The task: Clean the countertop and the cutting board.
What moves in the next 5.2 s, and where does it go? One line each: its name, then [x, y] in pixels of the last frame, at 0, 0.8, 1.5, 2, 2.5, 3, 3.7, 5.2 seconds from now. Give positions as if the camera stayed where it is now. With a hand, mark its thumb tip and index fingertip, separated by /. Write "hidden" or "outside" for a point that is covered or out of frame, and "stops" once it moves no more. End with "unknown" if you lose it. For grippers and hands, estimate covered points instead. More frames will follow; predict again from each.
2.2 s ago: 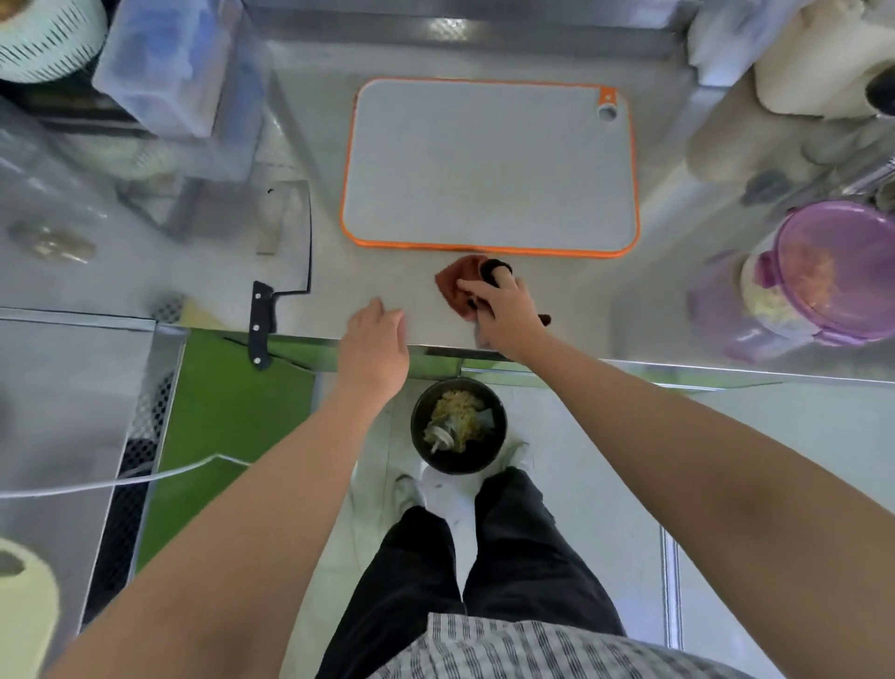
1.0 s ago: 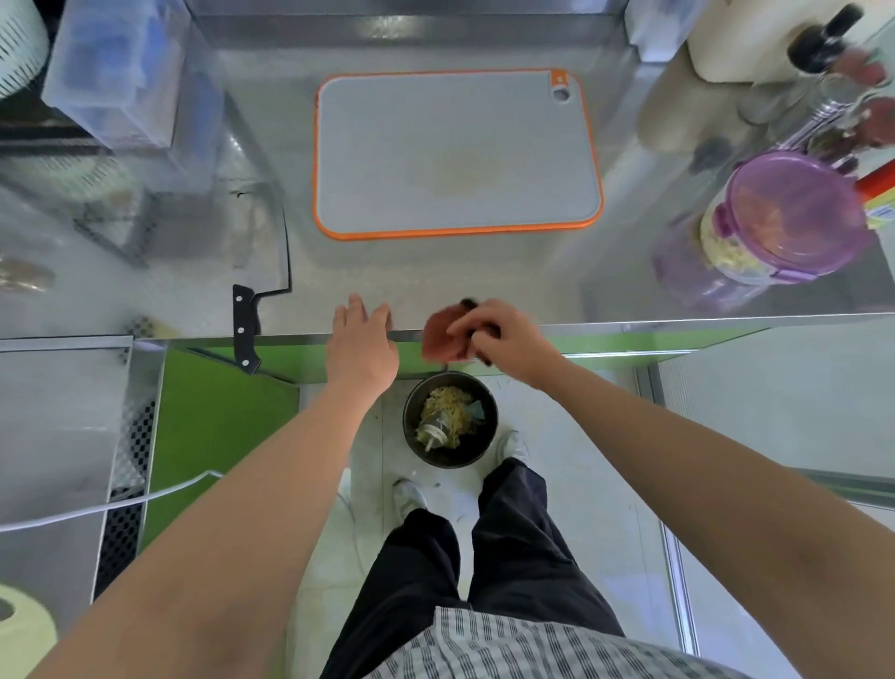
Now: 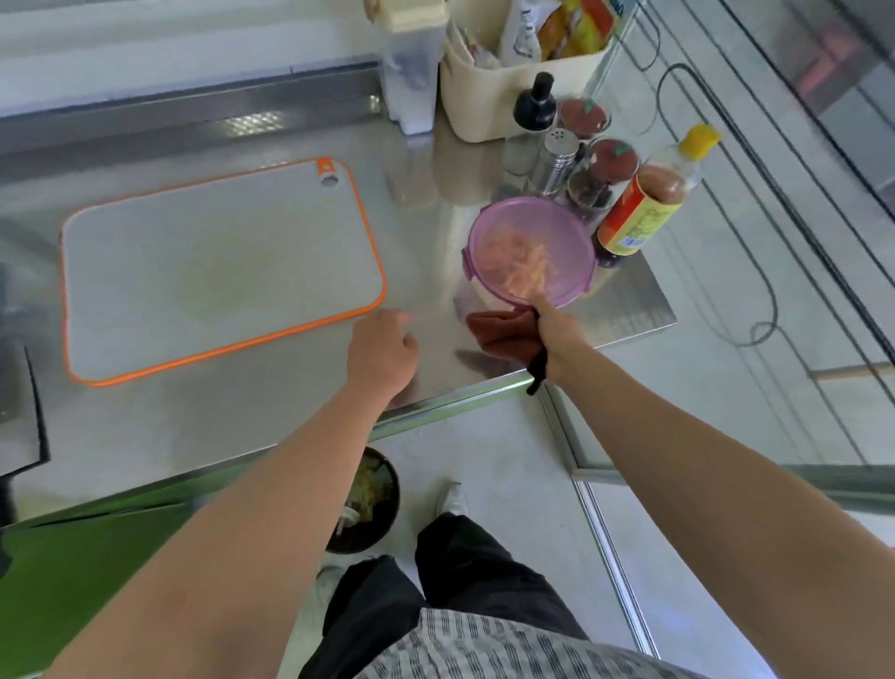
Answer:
red and gray cleaning cloth: [506, 336] [602, 301] [512, 317] [525, 314] [454, 343] [294, 408] [206, 470] [86, 493]
round food container with purple lid: [529, 255] [469, 209] stops
cleaver with black handle: [17, 427] [17, 427] [17, 427] [17, 427] [17, 427] [17, 427] [17, 427] [98, 537]
left hand: [405, 337]/[405, 324] [493, 361]/[474, 309] [480, 352]/[465, 306] [459, 362]/[447, 317] [317, 410]/[302, 378] [209, 486]/[187, 441] [155, 505]/[150, 461] [59, 609]/[61, 612]
right hand: [522, 295]/[504, 312] [627, 297]/[610, 278] [535, 334]/[516, 311] [550, 328]/[531, 304] [475, 361]/[466, 328] [320, 426]/[296, 400] [234, 450]/[195, 445] [133, 509]/[79, 472]

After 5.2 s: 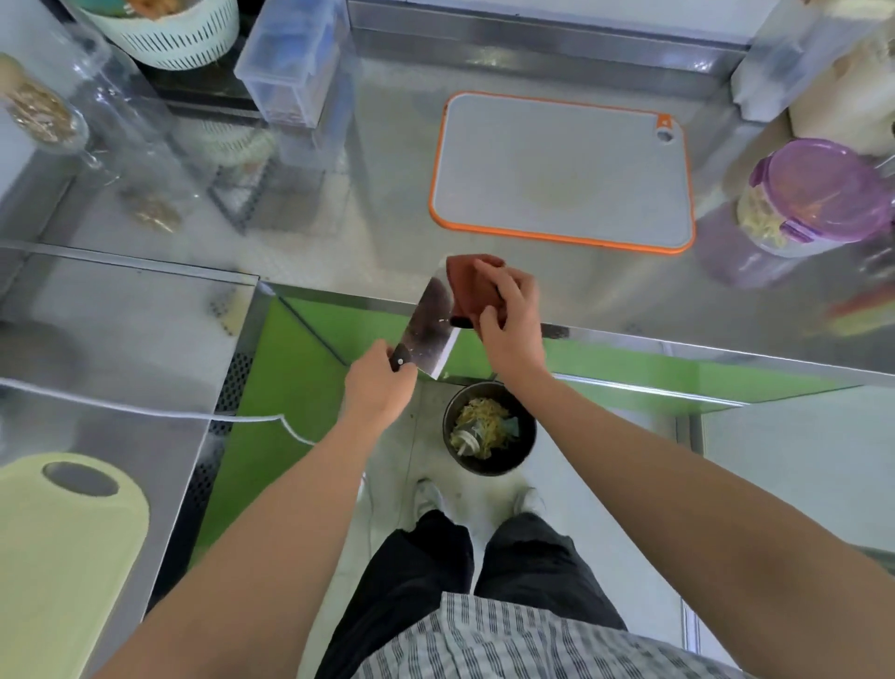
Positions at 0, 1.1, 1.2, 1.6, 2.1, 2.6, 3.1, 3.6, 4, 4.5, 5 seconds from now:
red and gray cleaning cloth: [473, 287] [619, 384] [600, 384] [585, 427] [567, 387] [544, 309] [523, 264] [572, 237] [593, 265] [577, 250] [484, 276]
cleaver with black handle: [427, 332] [523, 438] [533, 449] [514, 449] [486, 403] [397, 262] [379, 215] stops
left hand: [406, 364]/[404, 368] [503, 463]/[484, 453] [513, 475]/[501, 451] [488, 481]/[479, 463] [464, 432]/[449, 421] [381, 316]/[370, 298] [375, 279]/[372, 239] [458, 260]/[463, 230] [523, 264]/[534, 227] [485, 273]/[478, 253] [366, 281]/[352, 278]
right hand: [494, 315]/[477, 269] [642, 401]/[620, 369] [625, 405]/[598, 379] [610, 430]/[591, 418] [587, 392]/[569, 379] [574, 324]/[559, 295] [506, 283]/[523, 271] [578, 255]/[581, 220] [619, 264]/[606, 250] [600, 281]/[584, 251] [511, 284]/[492, 273]

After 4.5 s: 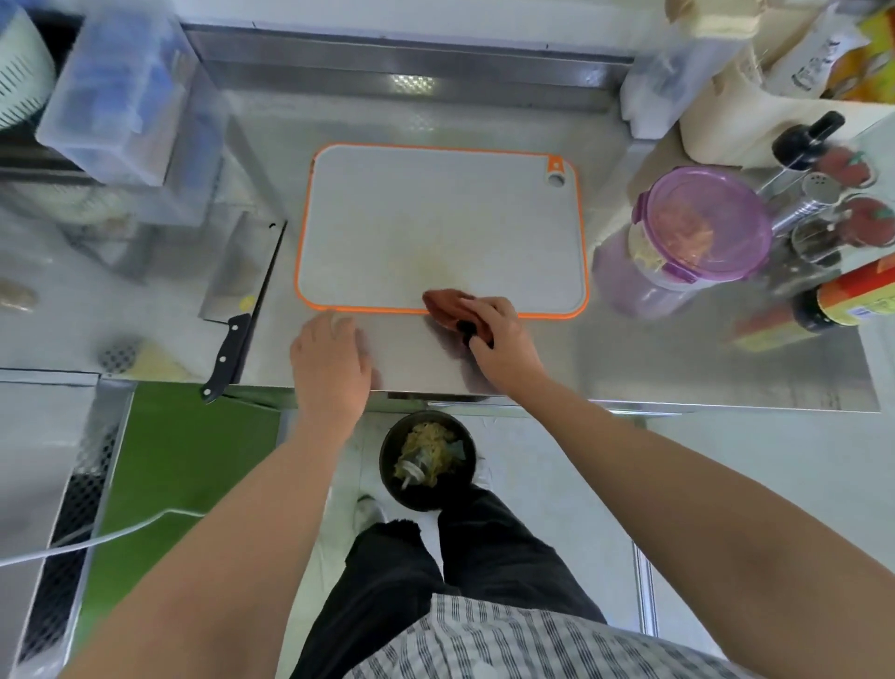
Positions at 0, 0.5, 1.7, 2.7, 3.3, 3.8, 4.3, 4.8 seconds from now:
red and gray cleaning cloth: [453, 312] [351, 352] [204, 353] [389, 385] [414, 416] [415, 472] [441, 486] [391, 541]
cleaver with black handle: [240, 291] [232, 289] [161, 281] [182, 295] stops
left hand: [354, 348]/[346, 325] [221, 370]/[206, 366] [159, 365]/[142, 356] [316, 404]/[320, 369] [396, 383]/[404, 393] [326, 450]/[340, 443] [418, 511]/[424, 523] [239, 504]/[248, 489]
right hand: [478, 344]/[462, 311] [381, 359]/[360, 348] [245, 346]/[208, 351] [421, 406]/[396, 391] [434, 407]/[428, 411] [428, 406]/[426, 426] [440, 412]/[450, 441] [454, 515]/[460, 496]

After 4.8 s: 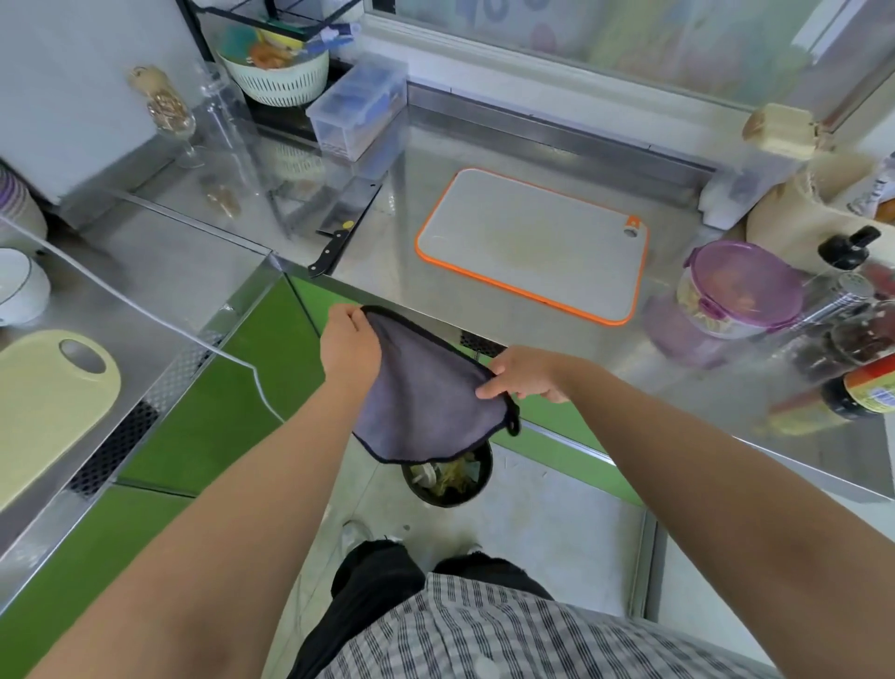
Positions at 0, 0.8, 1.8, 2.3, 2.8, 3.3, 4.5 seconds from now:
red and gray cleaning cloth: [427, 395] [434, 390] [408, 313] [158, 67] outside outside outside
left hand: [349, 312]/[353, 315] [458, 346]/[450, 348] [349, 228]/[354, 233] outside outside outside outside
right hand: [478, 395]/[485, 394] [445, 345]/[459, 349] [360, 230]/[355, 234] outside outside outside outside

